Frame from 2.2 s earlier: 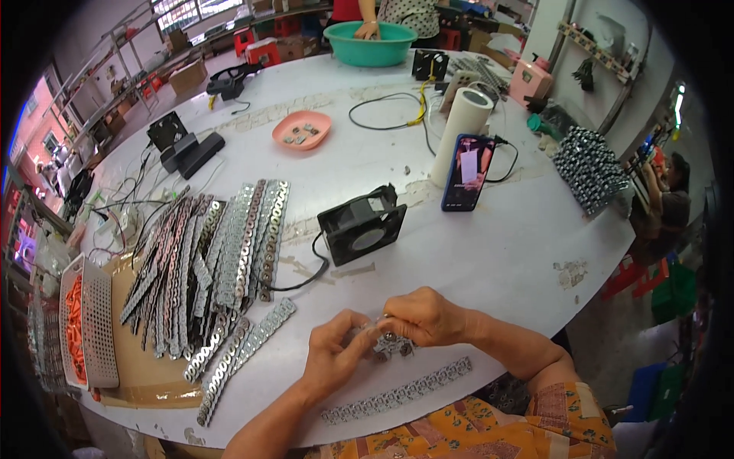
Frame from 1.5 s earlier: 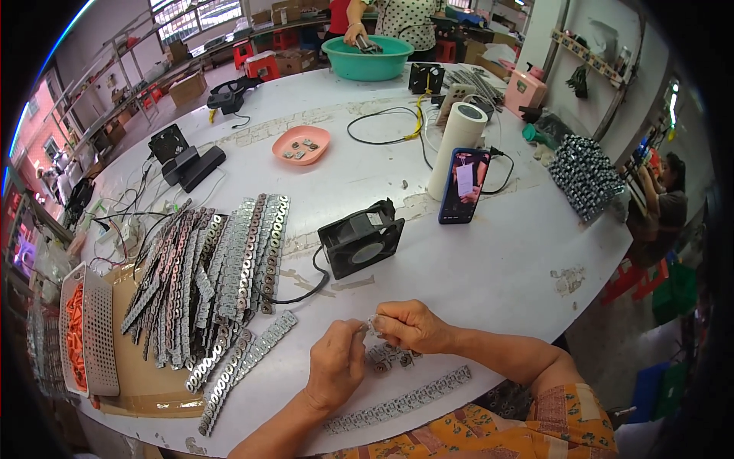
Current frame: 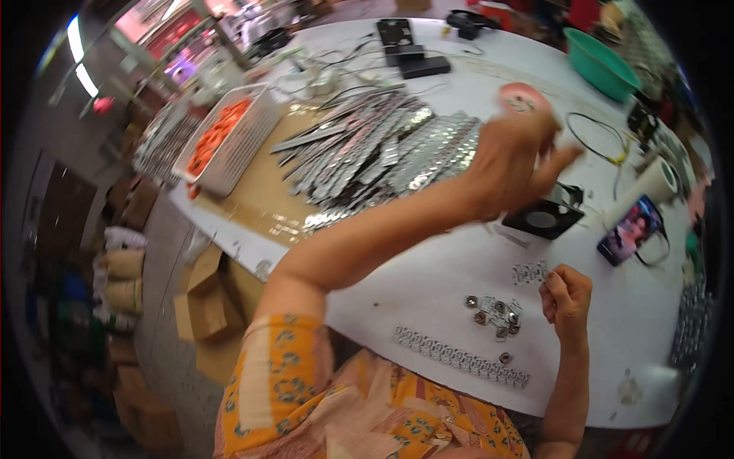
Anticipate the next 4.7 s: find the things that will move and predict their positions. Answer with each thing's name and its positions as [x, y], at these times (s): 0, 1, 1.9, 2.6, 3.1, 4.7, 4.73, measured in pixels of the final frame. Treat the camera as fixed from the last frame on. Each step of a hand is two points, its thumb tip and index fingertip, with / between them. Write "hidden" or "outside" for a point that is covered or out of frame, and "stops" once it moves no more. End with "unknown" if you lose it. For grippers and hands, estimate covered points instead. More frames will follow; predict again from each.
short metal link strip: [531, 273] [522, 275] [528, 274] [530, 278] [505, 286] [505, 278] [504, 278]
bundle of metal link strips: hidden [618, 61] [464, 26] [370, 137] [379, 138] stops
left hand: [573, 157]/[551, 150] [618, 69]/[630, 50] [461, 43]/[453, 25] [307, 174]/[333, 130] [493, 286]/[499, 277] stops
right hand: [551, 276]/[544, 296] [534, 278]/[527, 294] [545, 276]/[540, 295] [548, 276]/[543, 295] [522, 289]/[514, 305] [522, 279]/[514, 299] [522, 278]/[515, 299]

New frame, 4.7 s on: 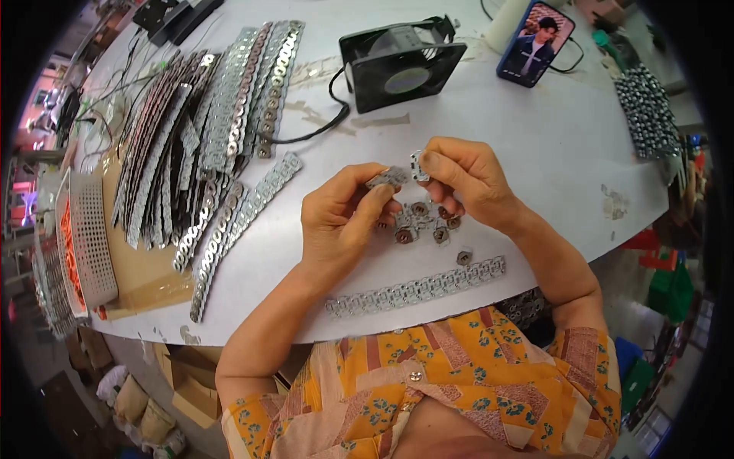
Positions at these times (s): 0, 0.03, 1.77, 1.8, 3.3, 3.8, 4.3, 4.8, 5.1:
short metal link strip: [396, 176] [395, 176] [401, 194] [401, 193] [400, 182] [396, 181] [402, 187] [416, 192] [406, 194]
left hand: [385, 188]/[390, 177] [386, 189]/[391, 177] [389, 202]/[396, 191] [389, 203]/[396, 191] [388, 188]/[391, 180] [382, 188]/[382, 178] [378, 189]/[386, 179] [395, 205]/[401, 196] [396, 197]/[400, 194]
right hand: [419, 164]/[425, 192] [419, 164]/[426, 191] [413, 186]/[422, 199] [413, 186]/[421, 200] [414, 166]/[414, 198] [407, 176]/[420, 202] [408, 189]/[416, 193] [417, 184]/[424, 184] [415, 184]/[422, 198]

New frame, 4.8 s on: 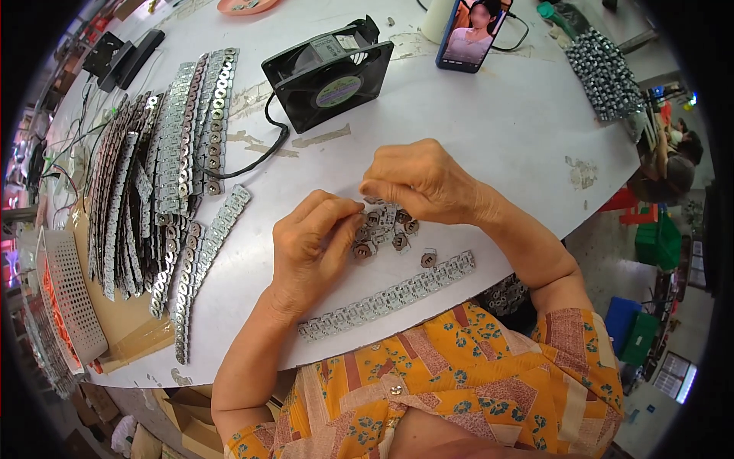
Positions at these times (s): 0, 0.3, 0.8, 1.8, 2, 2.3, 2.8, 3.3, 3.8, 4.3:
short metal link strip: [367, 200] [357, 204] [351, 199] hidden hidden hidden hidden hidden hidden hidden
long metal link strip with bronze discs: [185, 287] [185, 287] [185, 287] [185, 287] [185, 280] [229, 249] [233, 254] [238, 245] [233, 246] [173, 282]
long silver metal link strip: [212, 243] [212, 243] [212, 243] [212, 243] [208, 244] [234, 255] [249, 201] stops
small heap of loose metal links: [384, 228] [384, 228] [384, 228] [384, 228] [384, 228] [384, 228] [384, 228] [374, 226] [397, 192] [434, 170]
left hand: [349, 216]/[352, 207] [347, 208]/[351, 204] [348, 206]/[351, 193] [333, 209]/[321, 191] [232, 214]/[223, 196] [280, 217]/[275, 191] [257, 247]/[242, 223] [258, 241]/[246, 225] [262, 246]/[252, 215] [119, 289]/[108, 279]
right hand: [367, 191]/[374, 190] [364, 192]/[374, 204] [355, 196]/[366, 213] [398, 156]/[401, 181] [457, 336]/[440, 327] [536, 431]/[557, 397] [572, 433]/[572, 393] [395, 255]/[398, 246] [394, 254]/[395, 247] [381, 256]/[391, 247]

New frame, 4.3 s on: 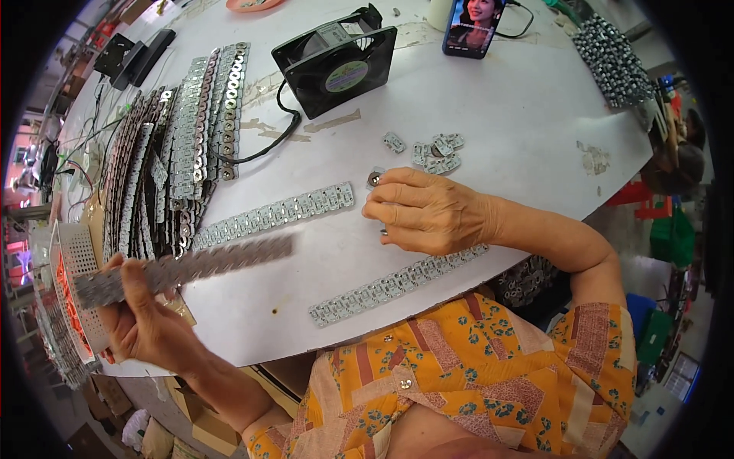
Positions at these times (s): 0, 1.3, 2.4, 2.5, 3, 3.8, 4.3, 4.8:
long metal link strip with bronze discs: [183, 269] [298, 246] [315, 232] [316, 232] [314, 230] [308, 231] [317, 229] [315, 248]
left hand: [128, 271]/[117, 262] [314, 234]/[311, 218] [321, 229]/[318, 212] [322, 228]/[319, 212] [321, 226]/[316, 211] [344, 224]/[339, 202] [366, 222]/[364, 211] [366, 237]/[369, 230]
right hand: [393, 237]/[403, 228] [385, 189]/[401, 186] [393, 184]/[397, 201] [393, 189]/[397, 205] [391, 190]/[395, 206] [381, 202]/[394, 202] [384, 212]/[409, 192] [382, 194]/[401, 215]

